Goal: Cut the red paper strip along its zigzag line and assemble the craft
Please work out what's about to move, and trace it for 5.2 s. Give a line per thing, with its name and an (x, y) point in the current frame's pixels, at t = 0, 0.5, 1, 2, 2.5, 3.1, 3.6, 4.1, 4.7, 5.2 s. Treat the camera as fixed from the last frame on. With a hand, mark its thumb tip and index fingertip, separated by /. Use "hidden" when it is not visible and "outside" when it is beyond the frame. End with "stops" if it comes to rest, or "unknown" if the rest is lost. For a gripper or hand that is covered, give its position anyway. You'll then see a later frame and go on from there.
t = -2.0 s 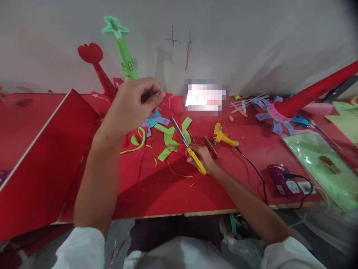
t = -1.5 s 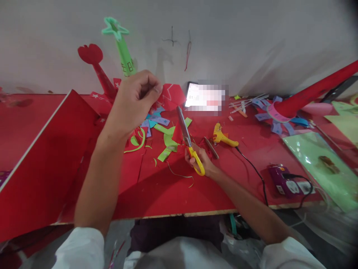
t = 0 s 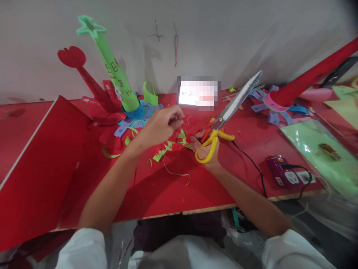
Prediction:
yellow-handled scissors: (218, 126) (205, 132) (187, 140) (197, 138) (197, 138) (194, 137) (190, 137) stops
red zigzag paper strip: (171, 138) (165, 115) (173, 122) (187, 132) (187, 132) (175, 131) (162, 131) (158, 118) (162, 116) (162, 117)
left hand: (178, 124)/(178, 123) (172, 103)/(167, 106) (174, 94)/(167, 101) (187, 107)/(183, 112) (186, 107)/(182, 111) (185, 100)/(178, 110) (180, 104)/(171, 112) (174, 100)/(163, 112) (174, 99)/(163, 112) (172, 99)/(160, 111)
right hand: (190, 135)/(199, 138) (185, 153)/(192, 144) (184, 159)/(181, 149) (186, 153)/(189, 147) (186, 150)/(190, 148) (187, 149)/(190, 148) (185, 150)/(189, 149) stops

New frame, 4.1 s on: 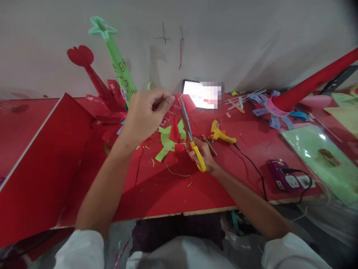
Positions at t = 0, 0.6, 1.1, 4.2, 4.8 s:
red zigzag paper strip: (165, 118) (168, 116) (168, 117) (188, 129) (211, 130)
left hand: (182, 101)/(170, 112) (182, 100)/(169, 113) (179, 99)/(167, 112) (187, 108)/(179, 114) (193, 113)/(183, 117)
right hand: (188, 152)/(190, 151) (189, 152)/(190, 152) (187, 152)/(191, 152) (185, 150)/(186, 146) (194, 149)/(185, 145)

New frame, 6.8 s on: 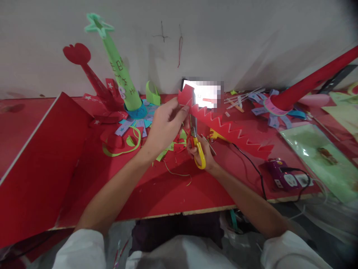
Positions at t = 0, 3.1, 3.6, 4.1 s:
yellow-handled scissors: (195, 137) (186, 142) stops
red zigzag paper strip: (224, 129) (169, 110) (165, 123) (164, 124)
left hand: (189, 106)/(182, 120) (172, 90)/(162, 100) (175, 101)/(170, 108) (171, 103)/(171, 110)
right hand: (187, 147)/(190, 147) (183, 153)/(186, 151) (186, 152)/(187, 151) (185, 151)/(187, 151)

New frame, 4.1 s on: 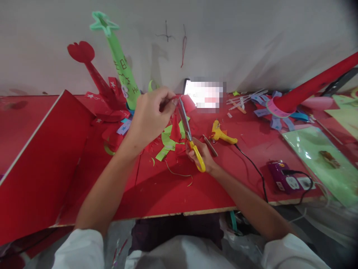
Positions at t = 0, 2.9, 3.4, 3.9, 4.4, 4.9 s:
red zigzag paper strip: (167, 123) (178, 141) (181, 133) stops
left hand: (174, 102)/(174, 109) (185, 110)/(178, 119) (184, 105)/(178, 115) (180, 107)/(180, 114) stops

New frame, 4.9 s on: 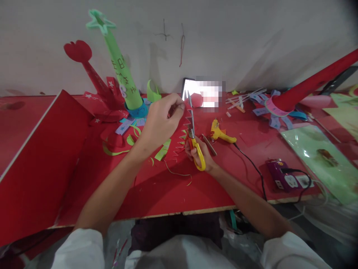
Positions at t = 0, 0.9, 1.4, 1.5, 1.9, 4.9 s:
red zigzag paper strip: (179, 133) (183, 134) (182, 135) (183, 135) (183, 135) (195, 141)
left hand: (180, 107)/(180, 115) (181, 108)/(181, 116) (181, 107)/(179, 116) (181, 106)/(179, 115) (183, 106)/(182, 115) (188, 110)/(180, 122)

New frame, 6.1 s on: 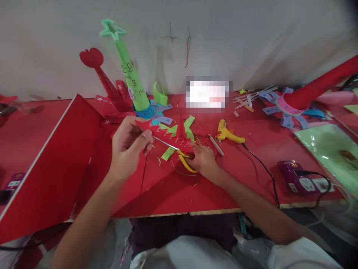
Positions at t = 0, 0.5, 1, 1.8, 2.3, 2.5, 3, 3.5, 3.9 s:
yellow-handled scissors: (178, 151) (174, 159) stops
red zigzag paper strip: (165, 136) (183, 137) (184, 138) (179, 141) (181, 152) (182, 156) (184, 169) stops
left hand: (153, 130)/(145, 127) (166, 141)/(159, 140) (171, 143)/(164, 143) (159, 142)/(159, 142) (165, 147)/(164, 150) (167, 147)/(166, 150) (177, 155)/(176, 155) (180, 157)/(180, 159) (180, 156)/(177, 157)
right hand: (183, 156)/(185, 149) (186, 151)/(187, 150) (198, 134)/(201, 143) (202, 135)/(204, 142) (196, 141)/(197, 140) (195, 139)/(197, 142) (193, 148)/(190, 147) (184, 155)/(185, 155) (182, 158)/(184, 157)

